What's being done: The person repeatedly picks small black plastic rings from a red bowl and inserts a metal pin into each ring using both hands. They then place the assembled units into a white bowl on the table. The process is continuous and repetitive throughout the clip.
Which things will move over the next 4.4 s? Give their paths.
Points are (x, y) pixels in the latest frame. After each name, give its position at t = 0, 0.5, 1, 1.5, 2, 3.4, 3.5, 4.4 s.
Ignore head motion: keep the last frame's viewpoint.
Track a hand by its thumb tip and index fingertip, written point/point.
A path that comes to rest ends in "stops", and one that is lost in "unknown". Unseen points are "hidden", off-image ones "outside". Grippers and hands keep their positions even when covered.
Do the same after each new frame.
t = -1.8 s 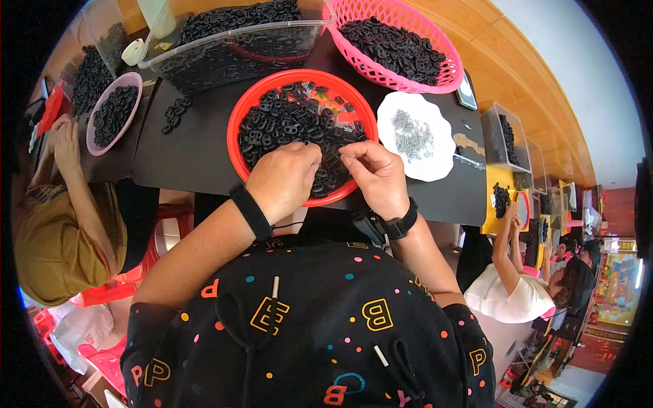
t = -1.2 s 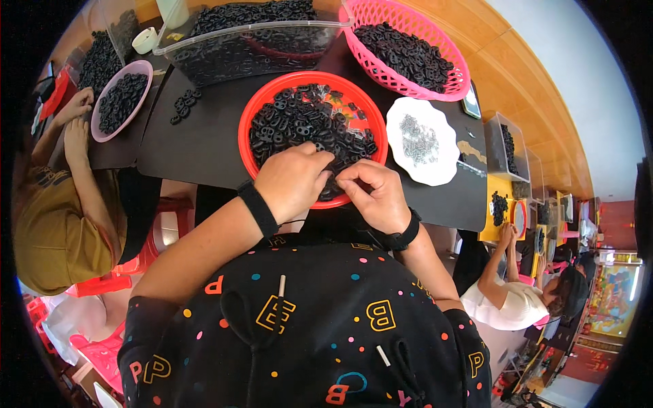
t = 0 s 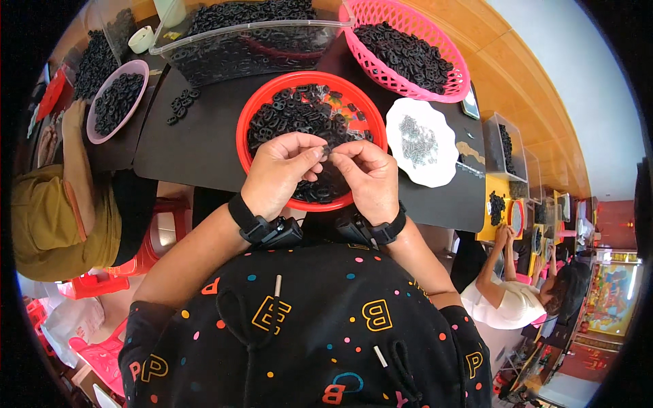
small black plastic insert: (325, 152) (331, 158) (330, 158) (329, 160) (322, 161) (319, 173) (318, 171) (328, 162)
small metal spring pin: (331, 152) (334, 155) (334, 156) (335, 158) (328, 159) (325, 169) (325, 167) hidden
left hand: (318, 151)/(325, 143) (323, 158)/(332, 149) (324, 158)/(331, 152) (318, 157)/(328, 151) (312, 162)/(323, 150) (311, 171)/(318, 162) (311, 170)/(318, 161) (323, 165)/(328, 156)
right hand: (336, 158)/(334, 156) (339, 157)/(338, 155) (339, 156)/(340, 154) (340, 159)/(340, 155) (336, 161)/(337, 157) (333, 174)/(331, 173) (334, 172)/(334, 170) (361, 156)/(356, 148)

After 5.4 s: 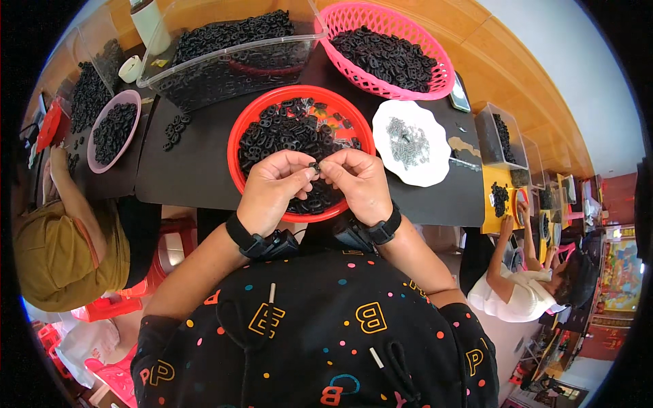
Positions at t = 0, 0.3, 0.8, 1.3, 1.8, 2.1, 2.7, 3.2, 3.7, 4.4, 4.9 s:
small black plastic insert: (314, 166) (315, 167) (312, 165) (303, 156) (308, 161) (306, 160) (315, 166) (318, 168) (316, 170) hidden hidden
small metal spring pin: (318, 166) (318, 166) (317, 164) (308, 155) (315, 159) (312, 158) (319, 161) hidden hidden hidden hidden
left hand: (310, 171)/(312, 164) (311, 172)/(315, 166) (309, 168)/(311, 163) (299, 162)/(304, 149) (306, 166)/(312, 156) (301, 164)/(307, 155) (310, 169)/(315, 163) (312, 172)/(315, 165) (312, 170)/(314, 153) (308, 167)/(314, 154) (306, 160)/(314, 158)
right hand: (325, 164)/(322, 169) (322, 168)/(322, 172) (327, 162)/(326, 163) (322, 188)/(325, 181) (319, 178)/(320, 171) (330, 160)/(325, 155) (332, 158)/(330, 151) (329, 160)/(327, 153) (324, 164)/(321, 155) (314, 174)/(318, 156) (314, 175)/(318, 158)

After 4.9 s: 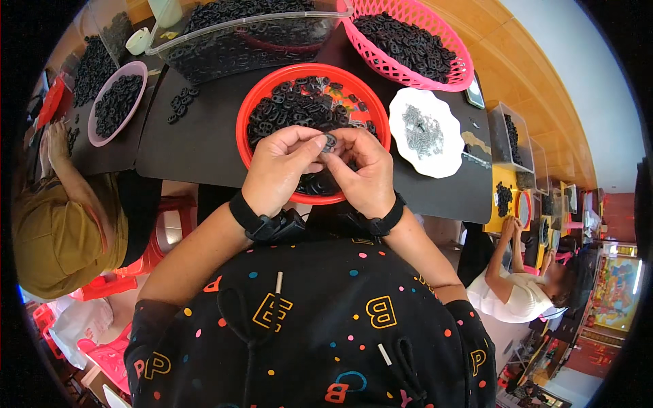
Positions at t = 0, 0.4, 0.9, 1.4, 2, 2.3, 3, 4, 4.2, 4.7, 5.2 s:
small metal spring pin: hidden hidden hidden hidden hidden hidden hidden hidden hidden (361, 140) (337, 160)
left hand: (320, 139)/(328, 138) (322, 141)/(326, 148) (324, 143)/(324, 152) (325, 141)/(326, 152) (324, 143)/(326, 155) (326, 144)/(328, 153) (321, 140)/(326, 149) outside outside (252, 310)/(262, 309) (332, 170)/(334, 165)
right hand: (326, 155)/(332, 138) (330, 157)/(333, 133) (328, 159)/(331, 135) (326, 160)/(331, 136) (329, 161)/(329, 142) (329, 161)/(329, 145) (340, 155)/(338, 145) (361, 140)/(360, 137) (362, 137)/(359, 134) (364, 146)/(364, 143) (342, 164)/(342, 159)

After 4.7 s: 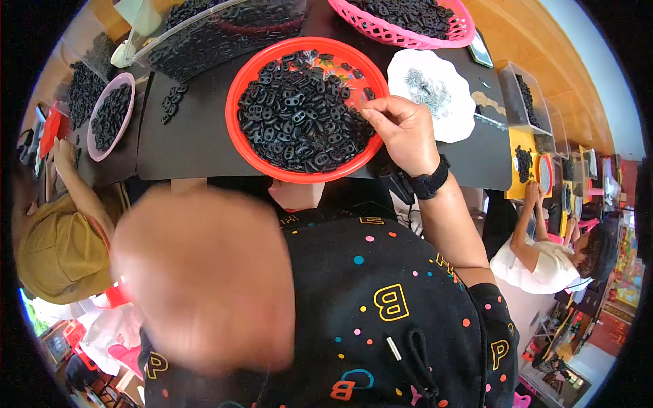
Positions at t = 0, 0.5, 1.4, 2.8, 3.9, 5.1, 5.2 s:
small metal spring pin: (359, 109) (333, 132) (323, 133) (323, 136) hidden (337, 129) (331, 130)
left hand: (218, 309)/(235, 307) (328, 143)/(331, 138) (315, 138)/(316, 134) (315, 142)/(318, 136) (260, 109)/(260, 97) (298, 130)/(300, 126) (306, 136)/(307, 129)
right hand: (363, 114)/(364, 111) (339, 136)/(338, 130) (332, 138)/(329, 137) (330, 142)/(328, 142) (382, 117)/(377, 127) (344, 134)/(341, 130) (339, 133)/(336, 129)

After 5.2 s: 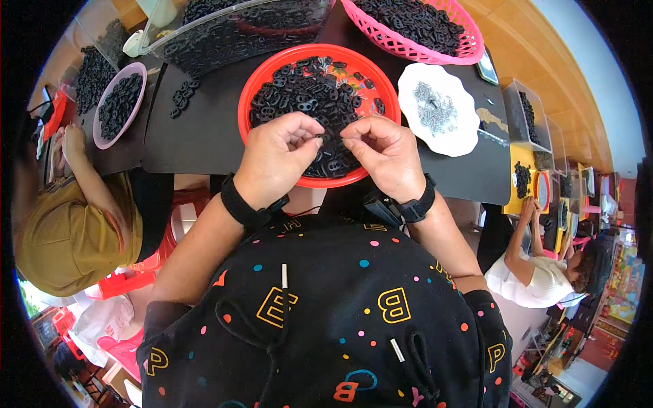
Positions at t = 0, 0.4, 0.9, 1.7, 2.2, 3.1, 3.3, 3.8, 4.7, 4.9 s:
small metal spring pin: (342, 137) (337, 135) (336, 140) (339, 134) (331, 125) (336, 125) (335, 122) (335, 124) (340, 131) (340, 133)
small black plastic insert: (319, 136) (326, 139) (329, 140) (337, 139) (324, 129) (331, 128) (330, 126) (330, 128) (336, 135) (335, 136)
black oval plastic ring: hidden hidden hidden hidden hidden (368, 105) (368, 108) (354, 117) (352, 127) (350, 128)
left hand: (316, 141)/(318, 135) (322, 146)/(328, 133) (326, 150)/(333, 127) (333, 141)/(338, 132) (322, 135)/(330, 121) (327, 130)/(334, 122) (327, 128)/(335, 119) (325, 128)/(333, 122) (331, 138)/(341, 130) (330, 138)/(340, 131)
right hand: (349, 141)/(346, 137) (344, 138)/(342, 137) (343, 141)/(342, 142) (345, 136)/(346, 141) (374, 97)/(371, 90) (374, 102)/(367, 103) (380, 104)/(371, 103) (355, 125)/(349, 114) (354, 130)/(339, 114) (354, 133)/(342, 117)

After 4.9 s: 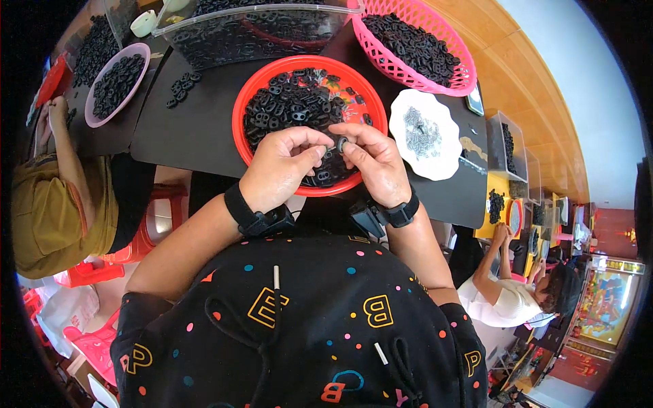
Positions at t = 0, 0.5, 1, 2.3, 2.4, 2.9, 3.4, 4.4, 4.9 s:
black oval plastic ring: (342, 144) (338, 147) (335, 148) (326, 137) (326, 137) (329, 141) (331, 145) (332, 153) hidden
left hand: (322, 151)/(332, 145) (323, 149)/(332, 145) (324, 149)/(331, 143) (319, 143)/(324, 129) (319, 143)/(325, 128) (322, 147)/(327, 134) (325, 141)/(326, 137) (325, 146)/(327, 148) (312, 141)/(316, 134)
right hand: (345, 148)/(335, 132) (342, 151)/(335, 141) (340, 152)/(339, 142) (331, 152)/(332, 135) (329, 153)/(332, 135) (324, 155)/(332, 135) (327, 156)/(331, 136) (329, 158)/(332, 144) (430, 89)/(449, 70)

